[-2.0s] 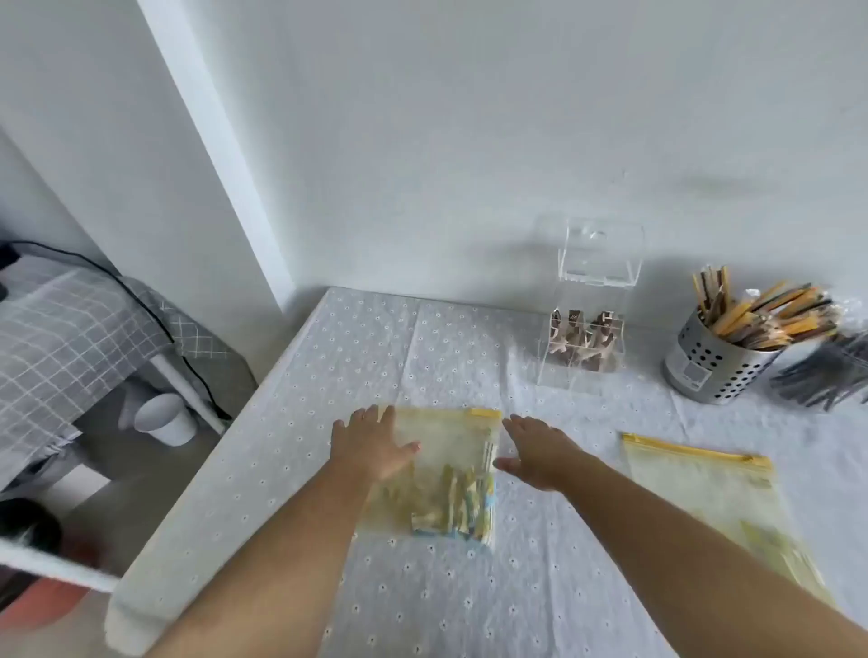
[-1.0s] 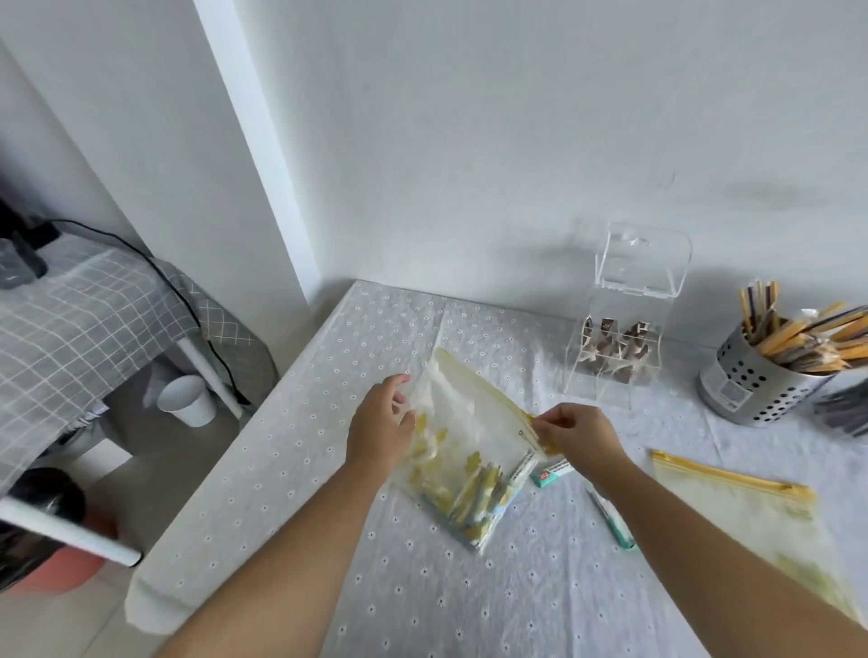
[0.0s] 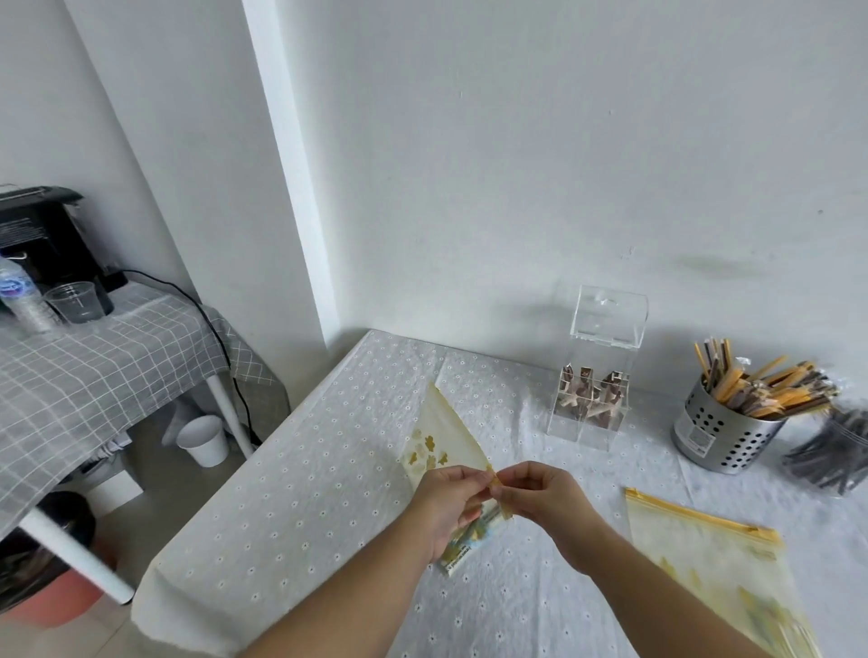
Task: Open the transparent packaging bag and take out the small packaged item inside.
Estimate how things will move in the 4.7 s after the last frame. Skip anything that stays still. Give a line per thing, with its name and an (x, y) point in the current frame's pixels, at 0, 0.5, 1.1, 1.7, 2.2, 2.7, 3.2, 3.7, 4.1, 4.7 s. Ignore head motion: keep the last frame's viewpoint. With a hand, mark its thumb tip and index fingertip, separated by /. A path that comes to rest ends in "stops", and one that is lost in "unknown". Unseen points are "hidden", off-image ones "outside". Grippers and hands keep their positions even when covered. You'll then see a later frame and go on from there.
yellow zip bag with leaf print: (448, 461) (465, 470) (476, 471) (484, 479) (491, 484) (490, 475) (485, 450) (495, 453) (492, 442) (474, 459)
left hand: (493, 477)/(493, 480) (488, 470)/(490, 472) (469, 457)/(466, 461) (472, 441)/(468, 448) (491, 468)/(483, 469) (471, 428)/(467, 434) (448, 403)/(443, 408) (480, 470)/(477, 466) (467, 469)/(455, 412) (433, 470)/(454, 415)
right hand: (491, 496)/(494, 488) (510, 473)/(505, 479) (524, 448)/(523, 459) (526, 456)/(523, 465) (504, 436)/(503, 443) (521, 431)/(521, 438) (541, 433)/(542, 441) (528, 461)/(528, 467) (539, 459)/(537, 466) (465, 469)/(456, 451)

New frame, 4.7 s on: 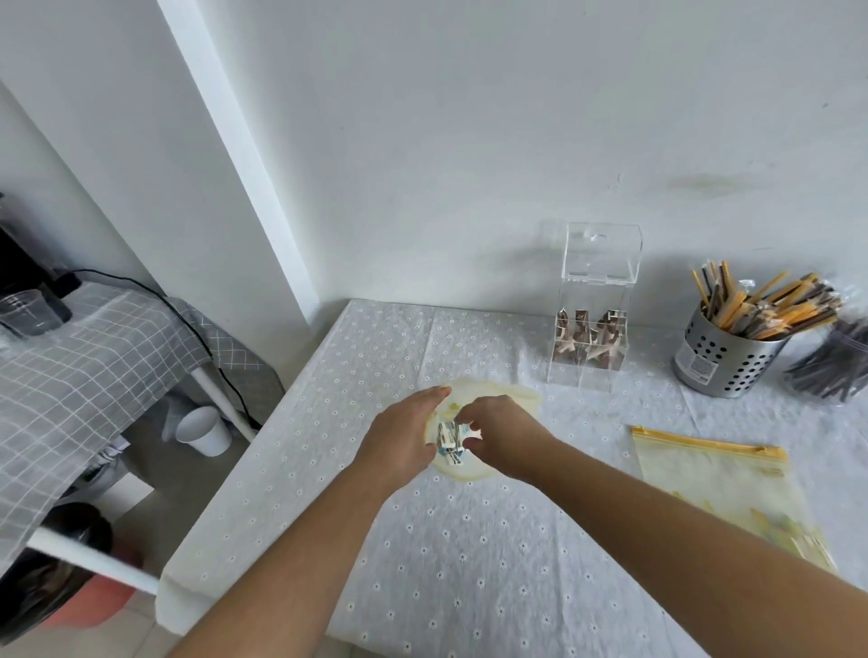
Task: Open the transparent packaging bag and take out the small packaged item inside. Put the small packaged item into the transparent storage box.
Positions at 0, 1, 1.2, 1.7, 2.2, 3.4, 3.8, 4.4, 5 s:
yellow zip bag with leaf print: (475, 427) (472, 403) (471, 397) (490, 359) (503, 376) (496, 389) stops
bunch of blue and white sachets: hidden hidden (459, 422) (510, 360) (583, 310) (558, 352) stops
left hand: (433, 444)/(448, 383) (424, 413)/(448, 355) (419, 402)/(449, 347) (450, 364)/(472, 319) (469, 374)/(478, 332) (466, 396)/(472, 338) (462, 406)/(473, 346) stops
right hand: (467, 437)/(456, 420) (466, 405)/(445, 400) (466, 399)/(448, 402) (525, 334)/(511, 337) (594, 285)/(584, 290) (486, 384)/(481, 375) (462, 401)/(484, 406) (472, 401)/(479, 393) (478, 405)/(485, 399)

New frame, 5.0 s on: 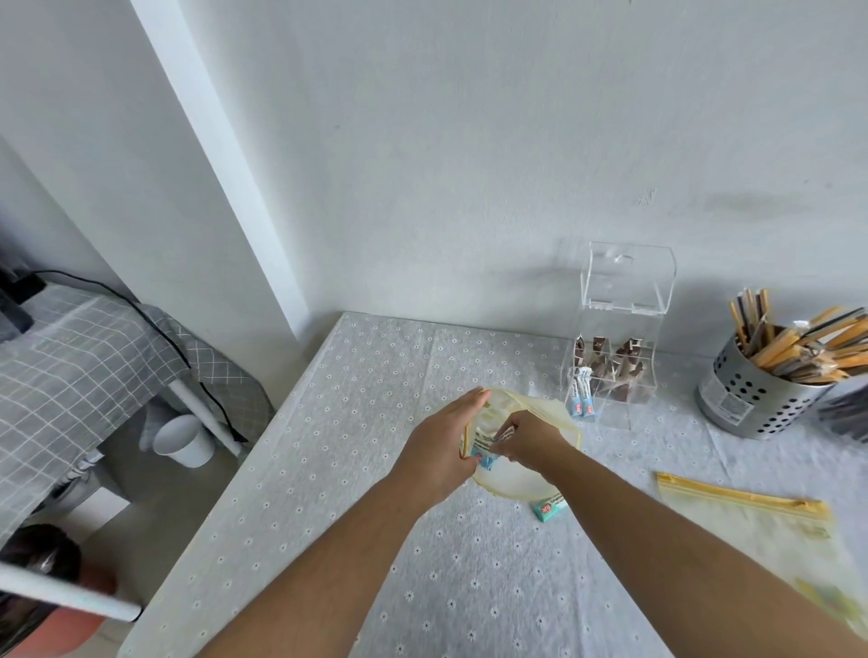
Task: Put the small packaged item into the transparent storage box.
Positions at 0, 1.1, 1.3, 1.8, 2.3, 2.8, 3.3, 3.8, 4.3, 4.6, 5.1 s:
yellow zip bag with leaf print: (521, 445) (525, 444) (524, 444) (519, 421) (523, 426) (522, 424) (517, 433) (525, 444) stops
bunch of blue and white sachets: (494, 445) (501, 451) (505, 453) (579, 369) (604, 358) (594, 388) stops
left hand: (475, 459)/(489, 384) (474, 459)/(498, 386) (474, 459)/(497, 385) (471, 432)/(489, 367) (475, 437)/(491, 369) (477, 433)/(490, 368) (482, 440)/(492, 369) (478, 456)/(496, 385) stops
right hand: (490, 449)/(498, 442) (527, 439)/(512, 448) (528, 436)/(511, 443) (598, 350)/(589, 347) (612, 338)/(597, 341) (603, 357)/(591, 351) (522, 421)/(515, 409) (482, 456)/(501, 448) (484, 437)/(494, 436) (480, 461)/(491, 443) (492, 448)/(488, 437)

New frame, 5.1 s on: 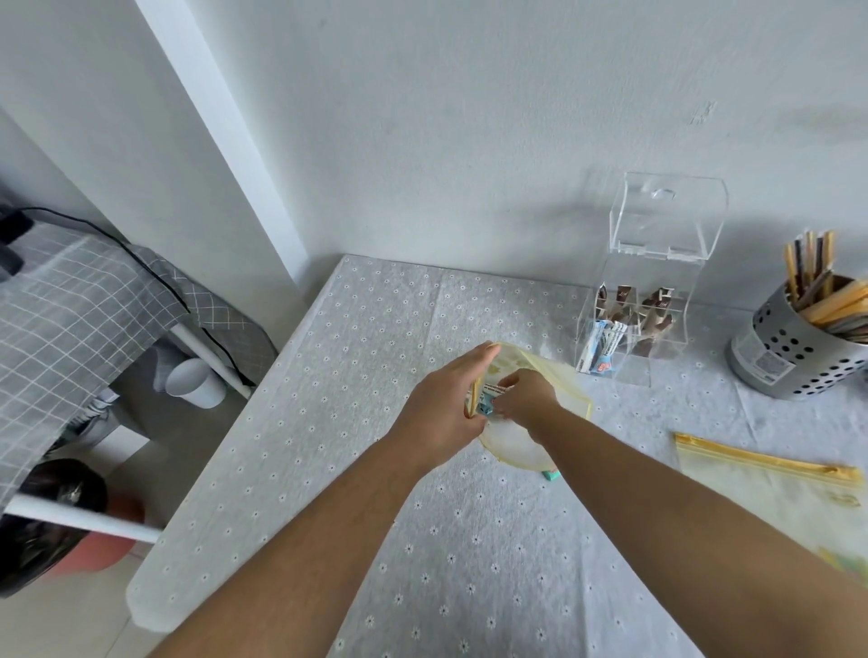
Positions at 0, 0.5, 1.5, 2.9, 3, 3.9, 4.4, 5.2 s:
yellow zip bag with leaf print: (529, 408) (530, 407) (533, 389) (542, 398) (538, 396) (537, 393) (534, 396) (519, 373)
bunch of blue and white sachets: (490, 399) (490, 398) (648, 297) (622, 343) stops
bunch of blue and white sachets: hidden hidden (519, 395) (501, 398) (495, 399) (493, 398) (499, 397) (516, 387)
left hand: (479, 416)/(499, 340) (479, 415)/(501, 340) (480, 399)/(502, 325) (490, 414)/(517, 333) (487, 412)/(512, 331) (486, 409)/(508, 332) (493, 407)/(511, 332) (481, 392)/(495, 317)
right hand: (499, 404)/(495, 393) (499, 392)/(499, 389) (673, 270)/(656, 273) (504, 401)/(491, 372) (514, 400)/(486, 374) (497, 411)/(490, 390) (500, 379)/(500, 381) (539, 364)/(524, 367)

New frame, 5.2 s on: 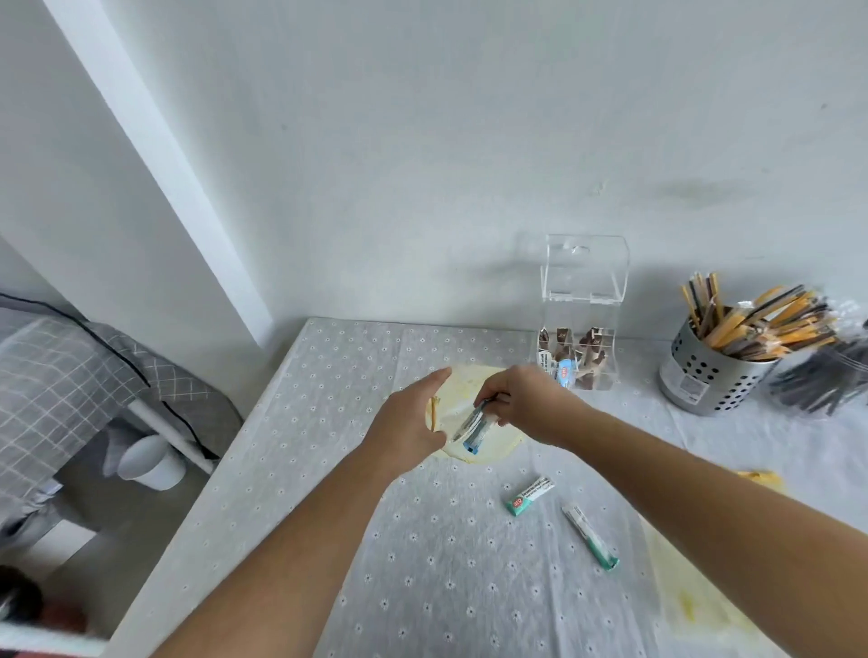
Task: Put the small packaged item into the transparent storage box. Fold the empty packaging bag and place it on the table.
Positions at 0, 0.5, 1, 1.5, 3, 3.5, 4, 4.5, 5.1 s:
yellow zip bag with leaf print: (475, 412) (484, 422) (484, 428) (485, 430) (437, 451) (418, 485) (411, 479) (414, 486) (399, 487)
bunch of blue and white sachets: (473, 426) (572, 333) (564, 380) (562, 386) hidden hidden hidden hidden hidden
left hand: (443, 434)/(450, 364) (440, 445)/(453, 373) (441, 446)/(454, 375) (446, 442)/(456, 372) (368, 446)/(377, 445) (372, 496)/(357, 493) (380, 475)/(373, 444) (400, 504)/(381, 452) (506, 482)/(491, 433)
right hand: (491, 403)/(479, 407) (587, 319)/(576, 321) (556, 357)/(545, 358) (548, 361)/(546, 359) (483, 424)/(482, 425) (450, 478)/(466, 453) (418, 462)/(423, 423) (414, 501)/(427, 452) (569, 507)/(562, 464)

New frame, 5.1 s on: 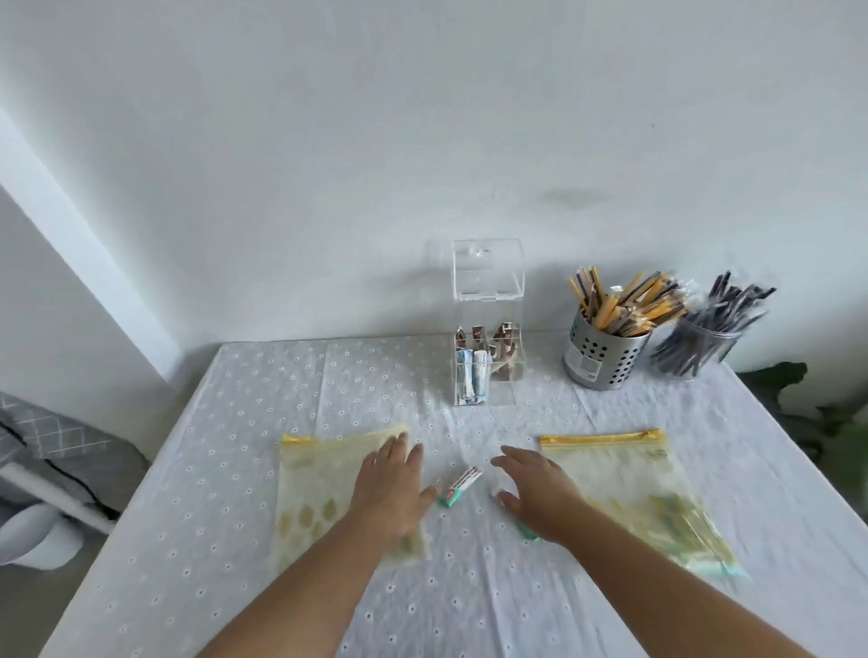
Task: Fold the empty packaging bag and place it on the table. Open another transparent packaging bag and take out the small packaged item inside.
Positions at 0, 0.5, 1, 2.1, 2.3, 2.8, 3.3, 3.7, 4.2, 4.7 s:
yellow zip bag with leaf print: (637, 499) (637, 499) (651, 523) (392, 450) (368, 463) (370, 472) (379, 468) (382, 465) (382, 469) (377, 461)
left hand: (438, 476)/(420, 432) (580, 467)/(554, 419) (577, 465)/(579, 448) (332, 428)/(314, 408) (367, 456)/(361, 447) (382, 447)/(378, 448) (393, 470)/(391, 473) (391, 471)/(387, 479) (392, 461)/(385, 478) (376, 457)/(374, 476)
right hand: (496, 488)/(487, 451) (639, 481)/(623, 418) (657, 472)/(657, 455) (421, 423)/(424, 425) (386, 434)/(387, 434) (389, 448)/(380, 452) (389, 455)/(391, 466) (394, 463)/(401, 469) (386, 463)/(395, 468) (393, 442)/(400, 450)

